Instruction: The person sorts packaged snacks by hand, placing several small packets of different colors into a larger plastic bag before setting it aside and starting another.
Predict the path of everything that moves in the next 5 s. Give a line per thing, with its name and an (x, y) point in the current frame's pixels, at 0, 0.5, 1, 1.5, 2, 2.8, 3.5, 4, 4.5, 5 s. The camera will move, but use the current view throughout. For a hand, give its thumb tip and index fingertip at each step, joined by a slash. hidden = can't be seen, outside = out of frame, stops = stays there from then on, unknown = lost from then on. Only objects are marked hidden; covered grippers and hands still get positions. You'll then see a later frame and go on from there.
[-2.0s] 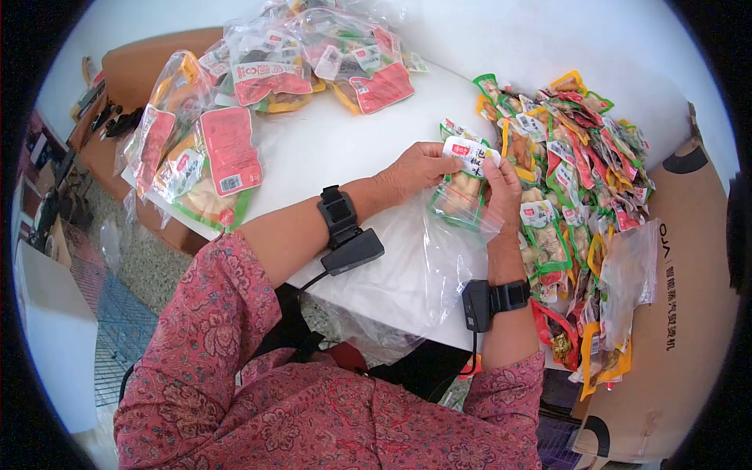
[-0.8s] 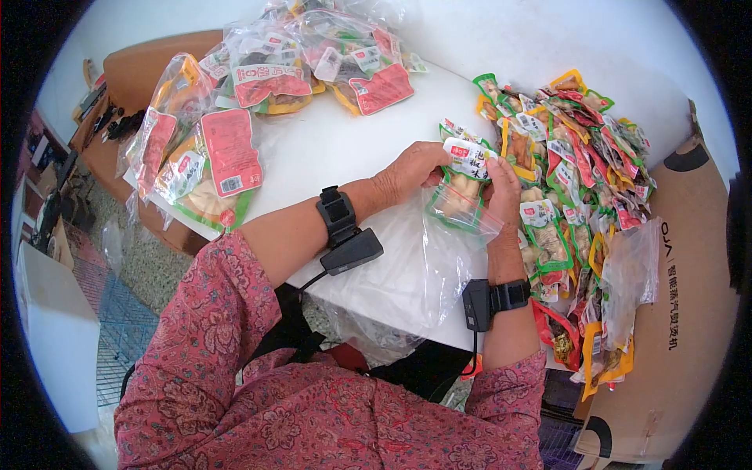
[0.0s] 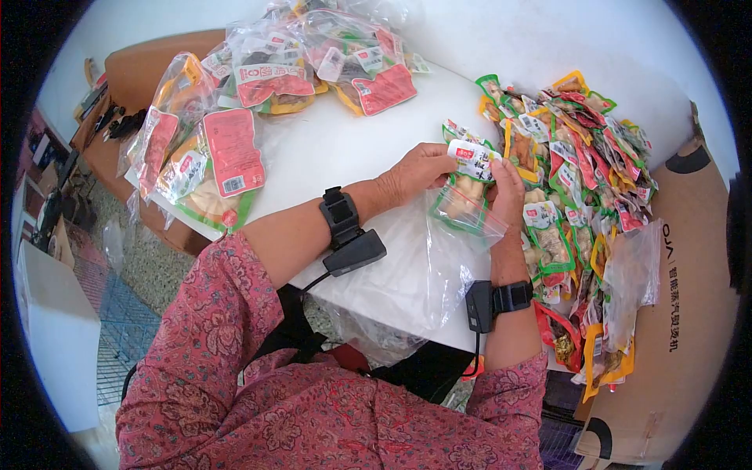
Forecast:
green-edged snack packet: (465, 186) (466, 187) (465, 186) (493, 164) (493, 165) (497, 165) (488, 161) (486, 185) (485, 186) (480, 191)
clear zip bag: (431, 258) (432, 258) (432, 258) (426, 262) (426, 261) (426, 262) (394, 270) (386, 280) (396, 281) (435, 271)
left hand: (458, 162)/(466, 169) (459, 168)/(469, 167) (460, 162)/(467, 165) (469, 169)/(473, 170) (469, 178)/(476, 170) (466, 178)/(465, 190) (462, 158)/(468, 164) (477, 178)/(480, 185) (469, 182)/(461, 194) (477, 185)/(469, 193)
right hand: (497, 162)/(489, 160) (498, 162)/(490, 160) (497, 161)/(487, 159) (517, 159)/(513, 155) (525, 160)/(517, 153) (528, 162)/(523, 154) (526, 161)/(512, 143) (514, 160)/(512, 147) (511, 159)/(505, 163) (510, 157)/(501, 160)

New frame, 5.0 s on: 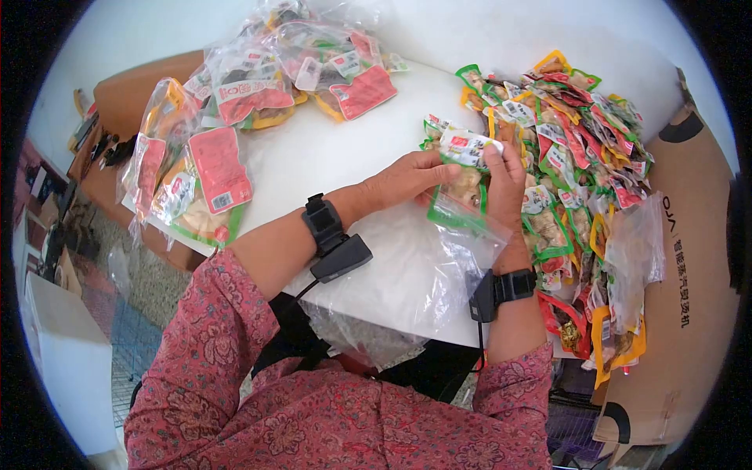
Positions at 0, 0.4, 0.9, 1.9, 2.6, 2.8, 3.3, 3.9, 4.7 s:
green-edged snack packet: (464, 182) (446, 193) (443, 195) (455, 179) (457, 176) (457, 177) (459, 178) (456, 176) (453, 174)
clear zip bag: (425, 268) (410, 266) (412, 264) (417, 260) stops
left hand: (458, 176)/(453, 186) (440, 141)/(454, 159) (436, 136)/(448, 166) (440, 141)/(447, 156) (443, 153)/(441, 156) (444, 157)/(442, 159) (446, 157)/(447, 160) (441, 150)/(442, 156) (439, 152)/(440, 155)
right hand: (491, 145)/(482, 148) (468, 152)/(460, 159) (470, 151)/(458, 155) (492, 147)/(479, 151) (497, 148)/(485, 150) (495, 148)/(483, 152) (497, 148)/(484, 150) (495, 148)/(482, 154) (480, 148)/(476, 152)

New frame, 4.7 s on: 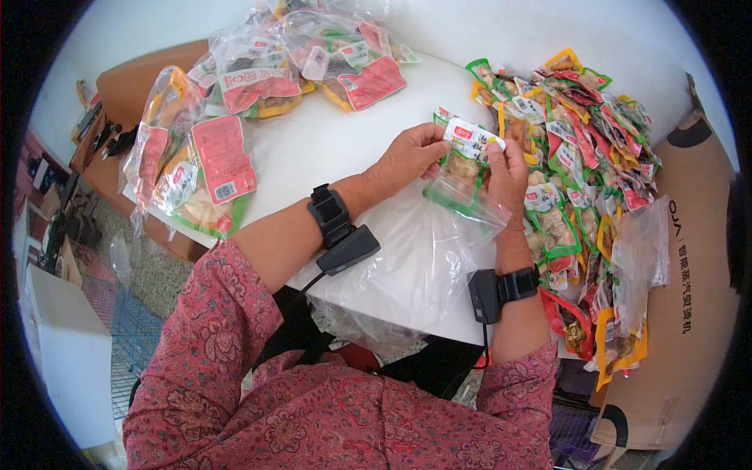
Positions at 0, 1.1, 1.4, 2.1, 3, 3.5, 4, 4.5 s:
green-edged snack packet: (463, 168) (461, 169) (461, 169) (459, 168) (458, 162) (484, 152) (485, 156) (454, 184)
left hand: (450, 145)/(451, 149) (452, 143)/(452, 148) (453, 145)/(454, 149) (454, 146)/(451, 148) (448, 138)/(448, 143) (447, 136)/(448, 140) (457, 176)/(466, 166) (455, 163)/(455, 161)
right hand: (492, 143)/(487, 147) (499, 142)/(490, 152) (498, 143)/(488, 148) (497, 143)/(488, 149) (493, 144)/(487, 151) (514, 141)/(512, 145) (515, 143)/(510, 139) (490, 155)/(484, 139)

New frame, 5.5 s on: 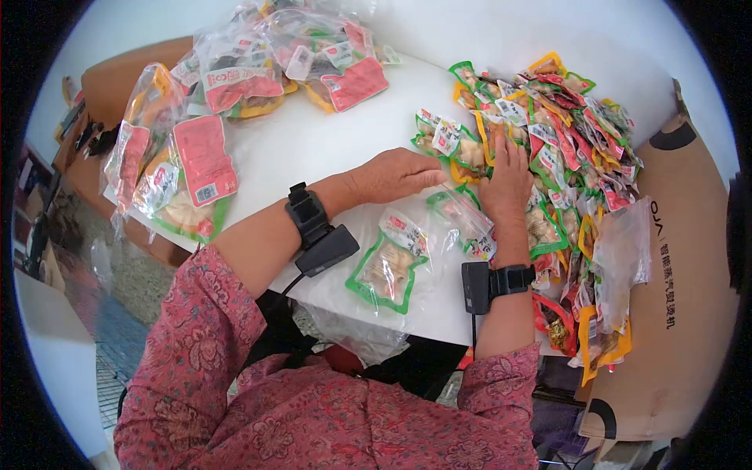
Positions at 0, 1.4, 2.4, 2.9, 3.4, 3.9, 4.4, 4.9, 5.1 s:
yellow-edged snack packet: (496, 133) (450, 170) (443, 176) (442, 178) (447, 173) stops
left hand: (441, 179)/(429, 180) (440, 154)/(444, 158) (428, 133)/(438, 151) (424, 125)/(440, 144) (428, 130)/(439, 150) (435, 152)/(442, 156) (439, 156)/(445, 159) (442, 162)/(448, 159) (442, 163)/(448, 160)
right hand: (491, 171)/(502, 140) (462, 154)/(458, 148) (476, 145)/(457, 146) (476, 144)/(457, 146) (483, 146)/(470, 149) stops

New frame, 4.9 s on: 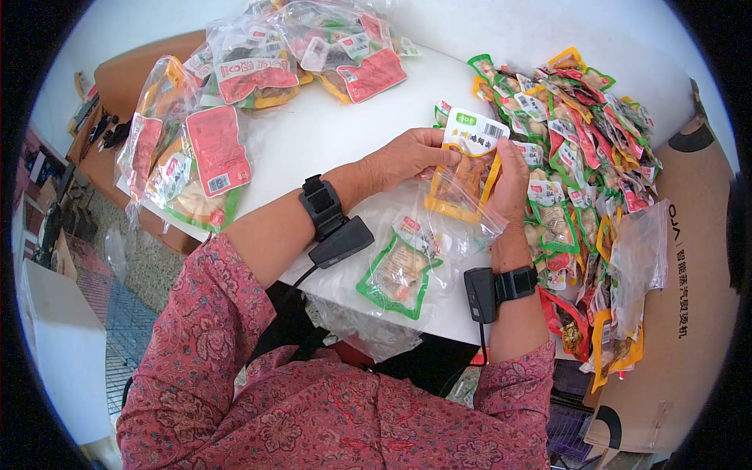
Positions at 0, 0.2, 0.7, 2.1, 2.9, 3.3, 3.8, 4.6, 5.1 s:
yellow-edged snack packet: (466, 167) (466, 167) (466, 168) (485, 159) (474, 155) (471, 159) stops
left hand: (460, 155)/(466, 153) (460, 156)/(466, 153) (449, 158)/(465, 150) (462, 174)/(473, 171) (451, 159)/(458, 163) (458, 167)/(463, 167) (462, 162)/(463, 173) (461, 154)/(459, 170) (454, 140)/(456, 147)
right hand: (507, 140)/(492, 146) (506, 140)/(492, 147) (506, 140)/(491, 144) (527, 144)/(515, 139) (511, 137)/(507, 129) (516, 140)/(503, 134) (516, 140)/(501, 135) (517, 140)/(499, 134) (509, 141)/(498, 142)

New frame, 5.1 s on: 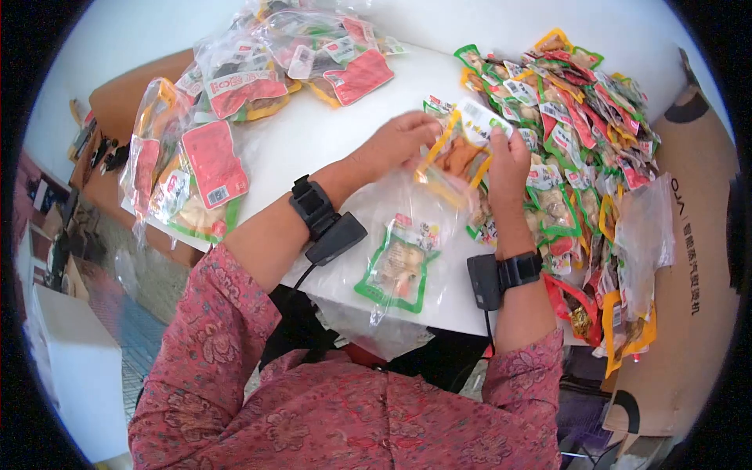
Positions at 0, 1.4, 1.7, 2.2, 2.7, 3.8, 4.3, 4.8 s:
yellow-edged snack packet: (462, 154) (375, 202) (374, 208) stops
clear zip bag: (403, 247) (391, 234) (400, 233) (406, 228) (405, 224) (401, 229) (402, 229) (402, 243)
left hand: (441, 132)/(445, 139) (439, 132)/(433, 127) (430, 129)/(426, 128) (426, 145)/(422, 143) (425, 143)/(422, 146) stops
right hand: (498, 128)/(488, 130) (430, 184)/(417, 173) (476, 131)/(471, 128) (488, 131)/(484, 131) (474, 140)/(472, 140) (455, 151)/(455, 152) stops

